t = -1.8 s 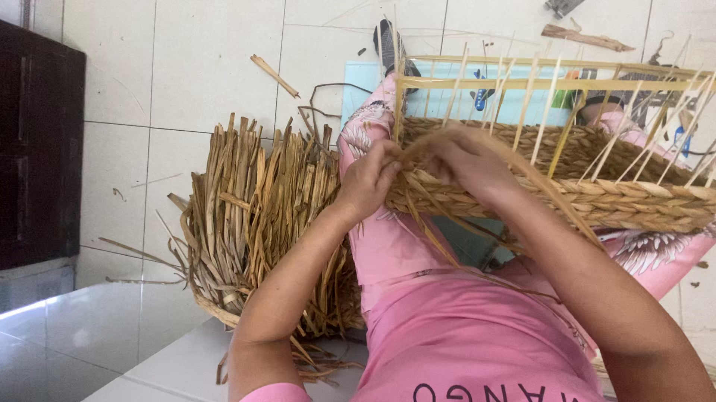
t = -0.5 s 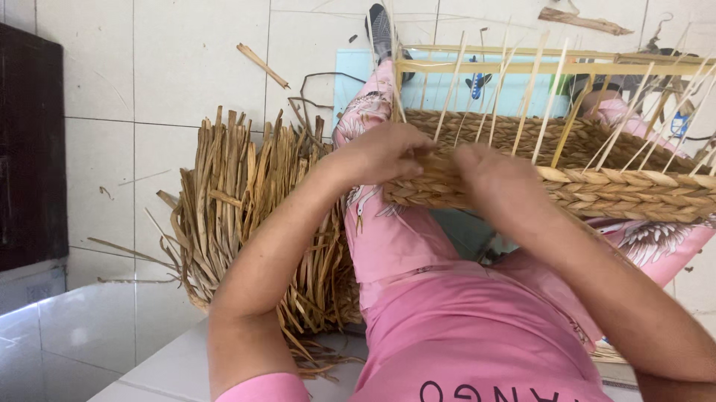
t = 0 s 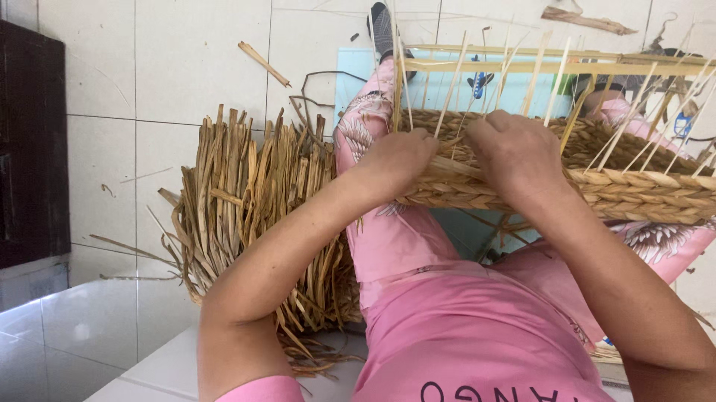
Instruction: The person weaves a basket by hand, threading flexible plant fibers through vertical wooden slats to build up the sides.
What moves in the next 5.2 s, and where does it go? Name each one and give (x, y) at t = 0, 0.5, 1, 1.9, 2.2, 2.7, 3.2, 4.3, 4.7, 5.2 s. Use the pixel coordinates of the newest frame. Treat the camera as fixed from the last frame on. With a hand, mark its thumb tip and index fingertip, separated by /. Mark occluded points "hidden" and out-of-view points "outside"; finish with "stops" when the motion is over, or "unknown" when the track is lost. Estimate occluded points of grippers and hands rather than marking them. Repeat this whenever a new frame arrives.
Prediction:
thin dried fiber strand: (459, 168) (486, 134) (528, 157) (607, 179) (565, 123) (485, 164) (493, 169) (551, 254) (492, 233) (534, 266)
short dried fiber strand: (459, 181) (455, 179) (455, 220) (466, 164) (479, 194) (474, 214) (482, 211) (445, 219) (451, 197) (465, 199)
left hand: (414, 166)/(427, 153) (427, 158)/(424, 149) (429, 155)/(424, 155) (446, 159)/(445, 148) (444, 166)/(437, 162) (440, 159)/(447, 154) (454, 157)/(463, 149) (455, 172)/(458, 164) (454, 148)/(455, 140) (452, 153)/(453, 149)
right hand: (475, 140)/(477, 139) (458, 147)/(452, 121) (473, 184)/(468, 157) (482, 157)/(481, 152) (455, 153)/(450, 134) (499, 166)/(493, 144) (484, 188)/(491, 175) (501, 156)/(498, 155) (455, 195)/(457, 185) (458, 188)/(465, 181)

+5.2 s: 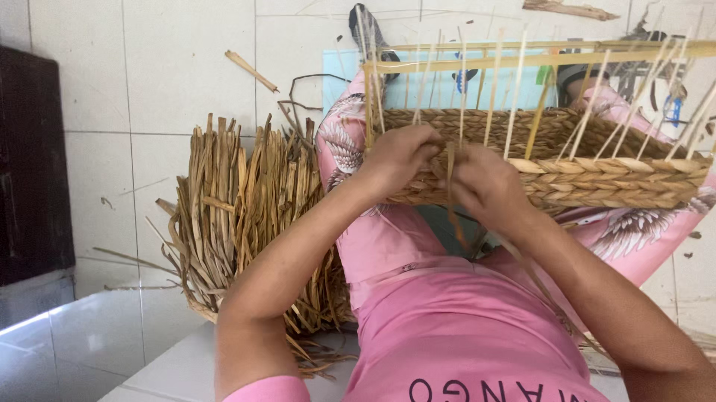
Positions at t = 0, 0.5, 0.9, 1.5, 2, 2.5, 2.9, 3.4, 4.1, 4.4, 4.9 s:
woven basket with upright slats: (540, 136) (524, 132) (510, 129) (506, 137) (503, 135) (497, 132) (522, 134) (534, 133) (535, 129) (538, 131) (532, 130)
thin dried fiber strand: (520, 259) (505, 243) (498, 240) (498, 240) (498, 240) (498, 240) (498, 240) (503, 256) (543, 259) (545, 232) (510, 196)
short dried fiber strand: (452, 195) (461, 152) hidden hidden hidden hidden hidden hidden hidden hidden hidden
wide dried fiber strand: hidden hidden hidden (282, 200) (217, 114) (477, 158) (595, 196) (613, 202) (612, 210) (512, 181) (526, 194)
left hand: (435, 151)/(437, 147) (435, 148)/(435, 146) (386, 119)/(398, 108) (300, 190)/(297, 190) (170, 64)/(181, 66) (424, 158)/(422, 144) (451, 153)/(449, 147) (434, 179)/(431, 173) (450, 168)/(458, 148) (453, 161)/(449, 153) (452, 148)/(454, 145)
right hand: (444, 185)/(451, 178) (475, 157)/(476, 147) (490, 171)/(501, 167) (477, 188)/(483, 175) (465, 185)/(468, 172) (528, 162)/(514, 147) (482, 168)/(481, 159) (440, 167)/(443, 145) (477, 165)/(485, 160) (462, 146)/(463, 110) (679, 150)/(625, 103)

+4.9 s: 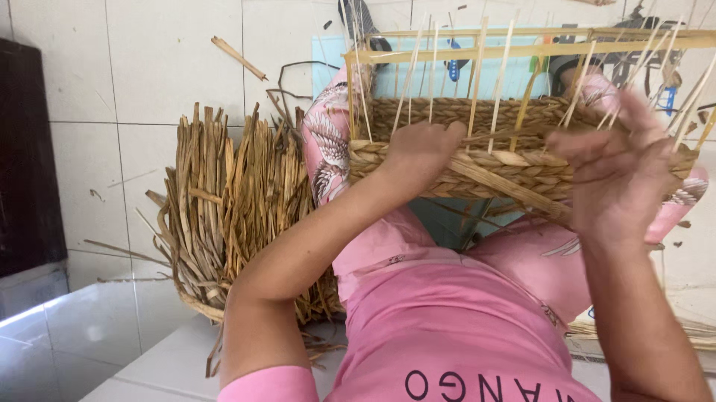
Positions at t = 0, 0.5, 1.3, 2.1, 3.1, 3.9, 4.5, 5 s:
thin dried fiber strand: (503, 192) (487, 186) (481, 176) (520, 241) (648, 109) (609, 142) (658, 173) (652, 165)
wide dried fiber strand: (520, 190) (492, 181) (578, 137) (592, 120) (634, 216) (526, 190) (510, 170) (600, 131)
left hand: (446, 144)/(448, 141) (448, 139)/(448, 135) (463, 149)/(459, 144) (457, 152)/(471, 141) (479, 151)/(486, 145) (479, 153)/(485, 146) (489, 145)/(491, 134) (498, 143)/(494, 135)
right hand: (671, 147)/(618, 98) (513, 173)/(524, 170) (470, 189)/(465, 178) (516, 162)/(513, 145) (528, 128)/(526, 124) (531, 166)/(524, 152) (519, 184)/(530, 173) (499, 172)/(509, 169)

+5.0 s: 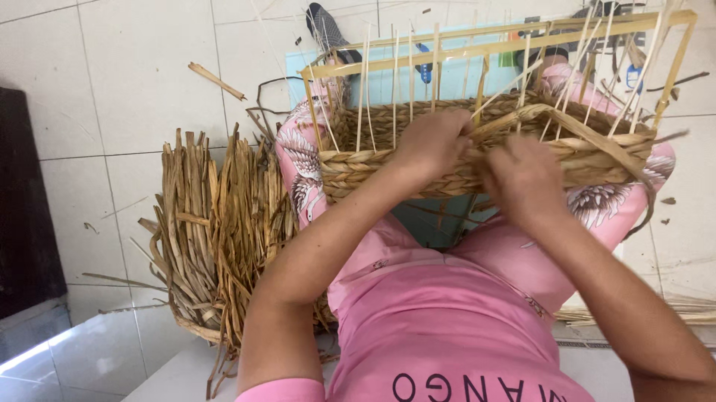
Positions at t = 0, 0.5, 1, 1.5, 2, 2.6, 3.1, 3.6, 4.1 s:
woven basket with upright slats: (487, 117) (485, 116) (488, 122) (484, 123) (483, 121) (482, 119) (485, 120) (476, 119) (465, 116)
thin dried fiber strand: (615, 148) (482, 208) (513, 221) (513, 217) (544, 188) (585, 209) (559, 89) (510, 217) (654, 209)
wide dried fiber strand: (565, 121) (483, 47) (469, 76) (470, 81) (580, 97) (571, 161) (588, 171) (566, 123) (500, 189)
left hand: (470, 141)/(465, 133) (461, 135)/(460, 130) (467, 150)/(464, 146) (464, 144)/(459, 145) (454, 134)/(456, 119) (479, 146)/(480, 139) (488, 148)/(490, 137) (496, 143)/(496, 139) (482, 138)/(475, 132)
right hand: (474, 169)/(484, 165) (468, 101)/(480, 97) (517, 155)/(528, 151) (537, 144)/(556, 146) (648, 136)/(655, 146) (501, 176)/(506, 169) (509, 151)/(510, 137) (532, 162)/(506, 164) (511, 155)/(515, 144)

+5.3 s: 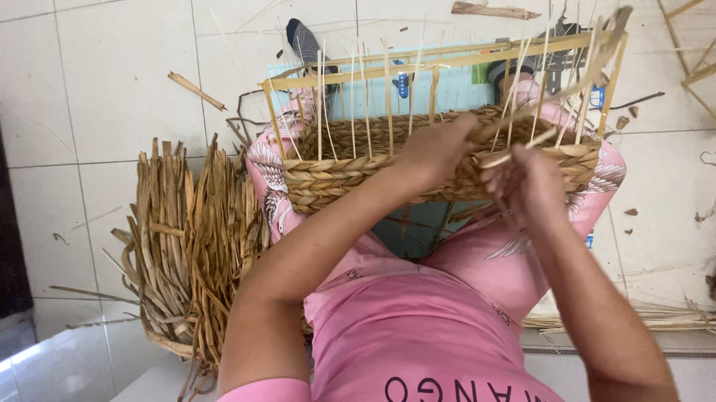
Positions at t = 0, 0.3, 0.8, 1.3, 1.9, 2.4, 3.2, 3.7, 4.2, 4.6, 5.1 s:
woven basket with upright slats: (442, 127) (441, 126) (439, 122) (444, 127) (440, 127) (440, 129) (452, 129) (462, 127) (458, 119) stops
thin dried fiber strand: (520, 151) (519, 228) (525, 231) hidden hidden hidden hidden hidden hidden hidden hidden
wide dried fiber strand: (571, 89) (585, 93) (578, 139) (613, 144) (500, 161) (509, 170) (543, 195) (540, 177) stops
left hand: (471, 141)/(466, 142) (463, 155)/(471, 147) (485, 142)/(486, 136) (485, 150)/(491, 144) (485, 153)/(487, 143) (490, 151)/(490, 142) (495, 140)/(498, 140) (422, 120)/(430, 97) (250, 208)/(247, 209) (263, 199)/(264, 197) (262, 199)/(257, 202)
right hand: (515, 148)/(494, 160) (527, 153)/(536, 119) (501, 183)/(531, 159) (523, 141)/(518, 129) (505, 143)/(498, 143) (512, 148)/(516, 132) (611, 153)/(605, 152) (614, 150)/(604, 149) (603, 146)/(596, 146) (599, 143)/(593, 145) (606, 141)/(600, 140)

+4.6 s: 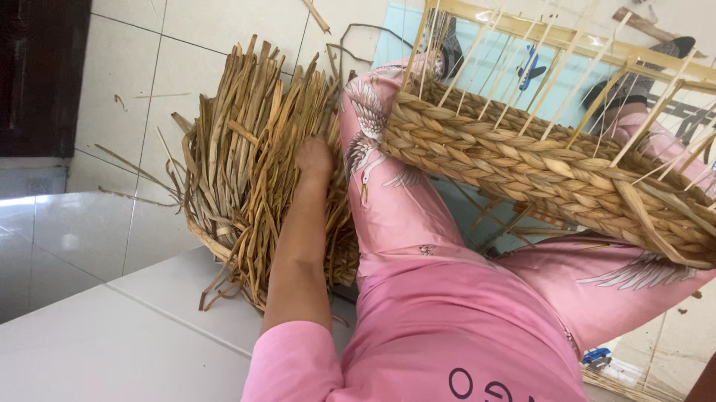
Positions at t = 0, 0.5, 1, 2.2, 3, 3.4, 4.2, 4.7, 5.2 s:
wide dried fiber strand: (649, 229) (649, 229) hidden (593, 220) (589, 202) (637, 229) (627, 237) (623, 211) (620, 211)
long dried fiber strand: hidden (311, 155) (323, 62) (661, 208) outside (612, 309) (673, 193) (670, 195) outside
left hand: (319, 141)/(320, 140) (319, 141)/(313, 142) (348, 98)/(342, 101) (605, 175)/(614, 157) (608, 186)/(628, 167) (617, 173)/(617, 166) (618, 173)/(622, 171) (636, 188)/(640, 183) (640, 190)/(637, 183)
right hand: (713, 218)/(700, 216) outside/(711, 215) (612, 196)/(614, 182) (646, 210)/(654, 202) (624, 221)/(642, 217) (712, 187)/(715, 150) (706, 212)/outside (669, 227)/(696, 218) (673, 199)/(668, 185)

